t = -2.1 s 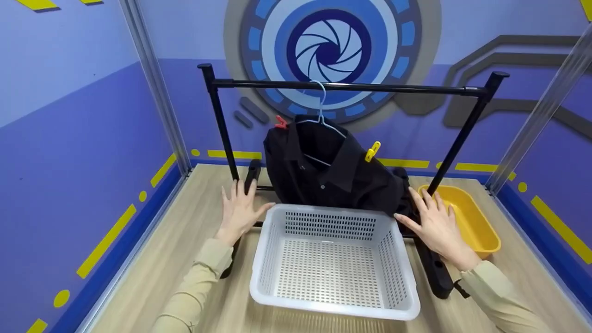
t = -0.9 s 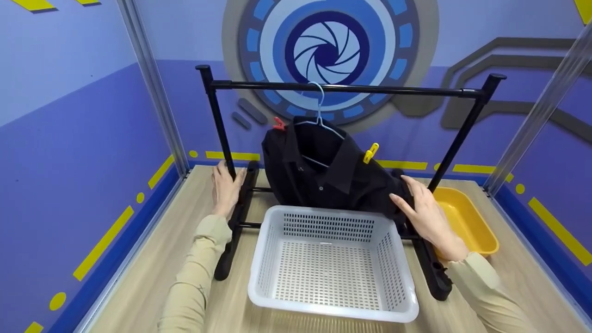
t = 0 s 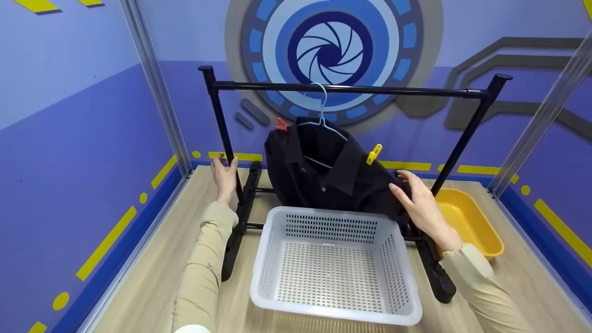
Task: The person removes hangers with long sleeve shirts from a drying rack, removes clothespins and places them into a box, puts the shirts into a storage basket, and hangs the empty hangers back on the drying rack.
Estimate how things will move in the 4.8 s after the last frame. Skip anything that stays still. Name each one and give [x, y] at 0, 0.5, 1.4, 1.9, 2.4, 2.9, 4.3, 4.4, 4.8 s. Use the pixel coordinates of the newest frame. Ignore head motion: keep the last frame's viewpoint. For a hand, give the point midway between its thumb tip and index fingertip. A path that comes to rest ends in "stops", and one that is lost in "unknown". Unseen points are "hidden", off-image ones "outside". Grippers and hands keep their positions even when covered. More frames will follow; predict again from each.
black long sleeve shirt: [335, 179] [335, 179] [335, 179] [334, 180] [334, 179] [333, 180] [348, 175] stops
light blue hanger: [322, 123] [322, 123] [322, 123] [322, 123] [322, 123] [323, 124] [349, 114] stops
yellow clothespin: [374, 154] [374, 154] [374, 154] [374, 154] [372, 156] [376, 154] [402, 149] [402, 149] [407, 149]
right hand: [396, 182] [391, 177] [385, 172] [379, 172] [379, 176] [384, 172] [410, 167] [410, 167] [416, 168]

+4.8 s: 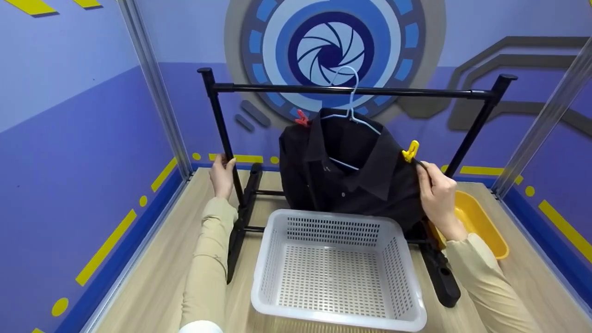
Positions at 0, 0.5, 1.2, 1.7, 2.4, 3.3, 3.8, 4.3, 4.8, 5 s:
black long sleeve shirt: [352, 178] [350, 180] [348, 185] [348, 187] [349, 192] [347, 206] [345, 221] [343, 233] stops
light blue hanger: [352, 116] [351, 117] [343, 128] [347, 135] [351, 145] [348, 167] [342, 181] [339, 197] [337, 203] [338, 203]
yellow clothespin: [411, 152] [417, 154] [421, 164] [425, 170] [429, 175] [422, 192] [413, 203] [408, 214] [404, 220] [404, 221]
right hand: [420, 171] [426, 171] [428, 178] [432, 183] [436, 191] [430, 209] [423, 220] [418, 232] [415, 238] [416, 239]

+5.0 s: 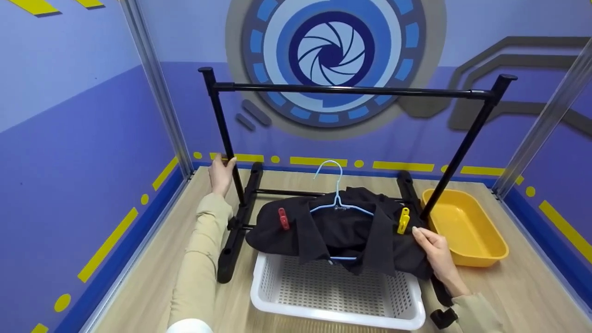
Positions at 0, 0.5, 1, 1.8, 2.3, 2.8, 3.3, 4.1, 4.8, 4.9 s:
left hand: [238, 161] [232, 170] [243, 176] [271, 203] [281, 224] [284, 233] stops

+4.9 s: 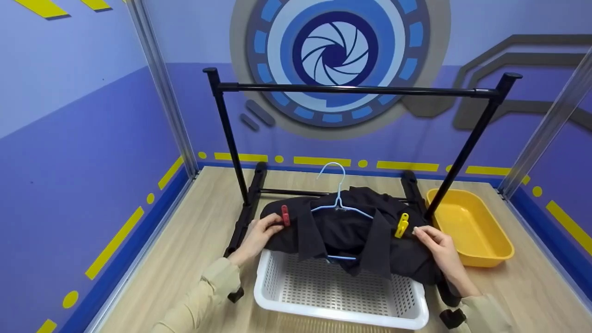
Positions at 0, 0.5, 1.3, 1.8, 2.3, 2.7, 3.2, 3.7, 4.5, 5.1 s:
yellow clothespin: [401, 225] [401, 225] [401, 225] [400, 228] [399, 229] [400, 231] [401, 231] [405, 231] [416, 225] [425, 222]
right hand: [417, 235] [418, 229] [414, 225] [408, 223] [401, 226] [401, 227] [404, 227] [409, 226] [425, 220] [432, 218]

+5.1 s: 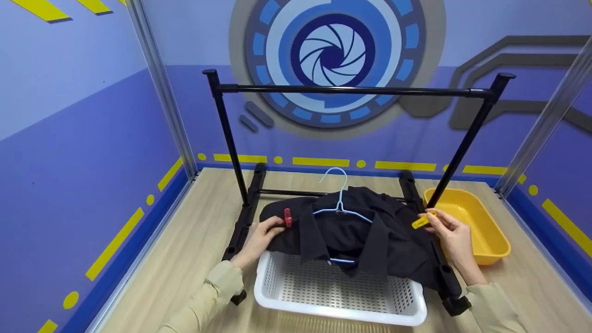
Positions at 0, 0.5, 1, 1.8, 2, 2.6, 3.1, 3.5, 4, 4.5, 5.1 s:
yellow clothespin: [423, 221] [429, 222] [442, 221] [451, 221] [454, 224] [458, 231] [456, 236] hidden hidden hidden hidden
right hand: [430, 217] [436, 218] [447, 219] [452, 222] [453, 224] [456, 233] [451, 240] [455, 243] [454, 246] [453, 235] [448, 219]

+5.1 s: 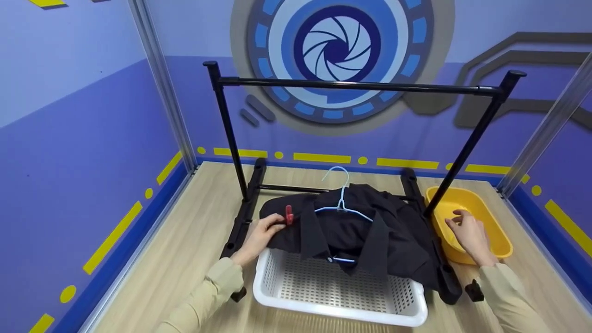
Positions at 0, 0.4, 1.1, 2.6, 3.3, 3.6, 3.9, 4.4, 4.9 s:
right hand: [450, 219] [448, 206] [435, 200] [389, 198] [374, 195] [369, 194] [365, 194] [353, 195] [340, 196]

